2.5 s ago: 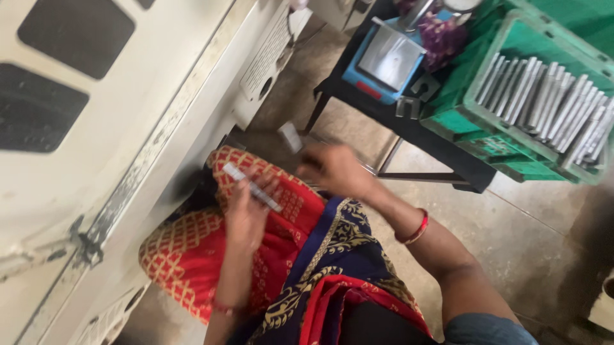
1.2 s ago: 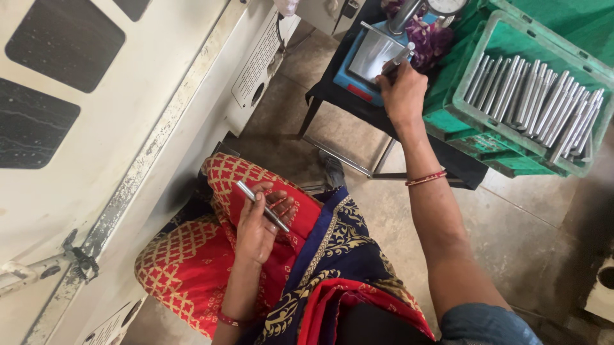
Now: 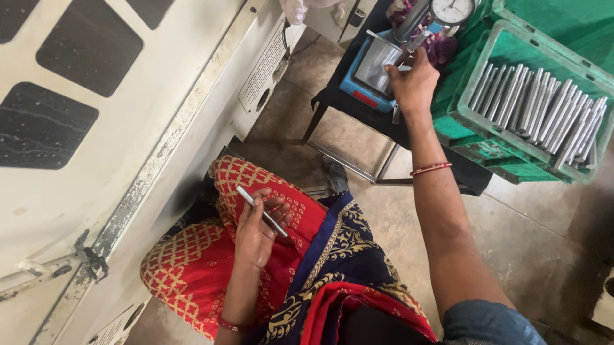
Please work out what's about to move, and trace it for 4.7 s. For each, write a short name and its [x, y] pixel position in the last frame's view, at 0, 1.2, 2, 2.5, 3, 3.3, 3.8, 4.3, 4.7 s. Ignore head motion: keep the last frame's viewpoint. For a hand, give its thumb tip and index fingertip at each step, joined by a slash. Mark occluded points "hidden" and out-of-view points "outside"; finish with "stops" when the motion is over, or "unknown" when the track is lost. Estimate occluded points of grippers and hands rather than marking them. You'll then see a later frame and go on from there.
shiny steel rod: [262, 212] [187, 260] [192, 262] [190, 269] [188, 270] [199, 258] [220, 248] [222, 265] [225, 262]
shiny steel rod: [408, 53] [239, 236] [223, 245] [220, 239] [213, 247] [191, 267] [189, 276] [177, 285] [170, 289]
left hand: [257, 200]/[267, 192] [167, 265]/[190, 228] [179, 272]/[193, 232] [184, 276]/[191, 237] [164, 276]/[184, 233] [170, 273]/[176, 231] [160, 276]/[184, 245] [143, 287]/[176, 255] [141, 297]/[179, 260]
right hand: [389, 66]/[404, 53] [249, 247]/[235, 227] [234, 248]/[220, 245] [233, 235]/[218, 242] [224, 251]/[210, 244] [215, 266]/[199, 254] [218, 248]/[214, 252] [223, 272]/[215, 253] [226, 268]/[220, 254]

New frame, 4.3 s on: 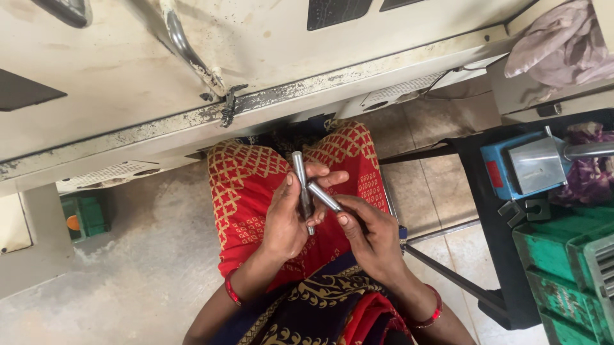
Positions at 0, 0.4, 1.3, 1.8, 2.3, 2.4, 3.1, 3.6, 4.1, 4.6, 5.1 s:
shiny steel rod: [338, 209] [335, 209] [341, 194] [339, 194] [334, 197] [334, 201] [500, 233] [363, 213] [326, 210] [315, 209] [321, 204]
shiny steel rod: [304, 193] [303, 191] [317, 201] [322, 200] [310, 194] [318, 200] [502, 230] [353, 212] [317, 209] [305, 209] [312, 204]
dark metal snap gauge: [537, 209] [537, 209] [537, 209] [537, 209] [537, 209] [537, 209] [537, 209] [537, 209] [535, 203] [533, 196] [530, 189]
left hand: [285, 172]/[321, 172] [285, 177]/[323, 178] [298, 185]/[337, 162] [324, 213]/[329, 157] [317, 188]/[327, 165] [322, 190]/[336, 174] [356, 199]/[371, 191] [352, 198]/[362, 198] [314, 193]/[324, 192] [302, 194]/[312, 192] [306, 187]/[322, 186]
right hand: [338, 214]/[337, 196] [335, 214]/[335, 200] [352, 194]/[336, 189] [349, 192]/[341, 198] [332, 206]/[337, 192] [334, 207]/[338, 194] [493, 222]/[495, 225] [438, 224]/[436, 208] [512, 211]/[527, 211] [517, 208]/[539, 206] [518, 200]/[515, 188]

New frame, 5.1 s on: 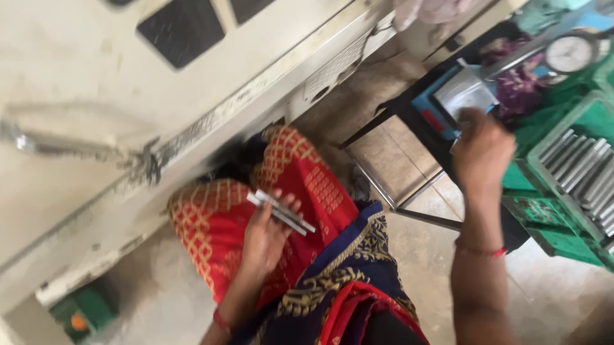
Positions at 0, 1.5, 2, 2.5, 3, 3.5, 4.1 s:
shiny steel rod: [286, 211] [266, 199] [258, 210] [251, 216] [255, 212] [253, 217] [248, 211]
shiny steel rod: [277, 215] [249, 216] [249, 227] [242, 228] [251, 228] [241, 230] [241, 212]
dark metal snap gauge: [468, 121] [239, 223] [242, 228] [237, 232] [240, 225] [239, 234] [235, 226]
left hand: [264, 202]/[280, 193] [229, 205]/[242, 201] [233, 206]/[251, 210] [226, 207]/[243, 211] [230, 206]/[248, 210] [229, 208]/[247, 212] [228, 209]/[242, 208]
right hand: [466, 133]/[459, 123] [263, 217]/[260, 212] [255, 234]/[257, 225] [250, 232]/[253, 228] [248, 241]/[255, 231] [250, 233]/[255, 228] [249, 224]/[236, 202]

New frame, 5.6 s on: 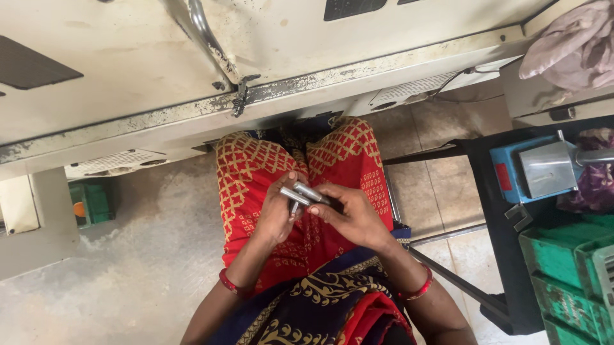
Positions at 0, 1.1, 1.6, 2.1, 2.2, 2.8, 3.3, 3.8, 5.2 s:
shiny steel rod: [318, 196] [321, 194] [324, 194] [323, 193] [323, 193] [322, 189] [312, 193] [318, 195] [527, 235]
shiny steel rod: [303, 200] [303, 201] [316, 208] [304, 201] [304, 201] [314, 191] [306, 200] [304, 207] [525, 238]
dark metal snap gauge: [295, 204] [297, 200] [302, 196] [298, 201] [299, 201] [296, 199] [298, 206] [304, 205] [548, 220]
left hand: [291, 174]/[304, 184] [290, 174]/[304, 184] [292, 174]/[306, 186] [291, 173]/[305, 184] [293, 173]/[306, 185] [286, 175]/[301, 183] [297, 187]/[306, 186] [299, 181]/[311, 192] [332, 197]/[341, 195]
right hand: [311, 210]/[312, 202] [314, 208]/[315, 192] [300, 216]/[316, 201] [312, 208]/[311, 198] [312, 208]/[311, 199] [309, 204]/[312, 182] [309, 211]/[311, 192] [307, 214]/[323, 195] [549, 228]/[544, 226]

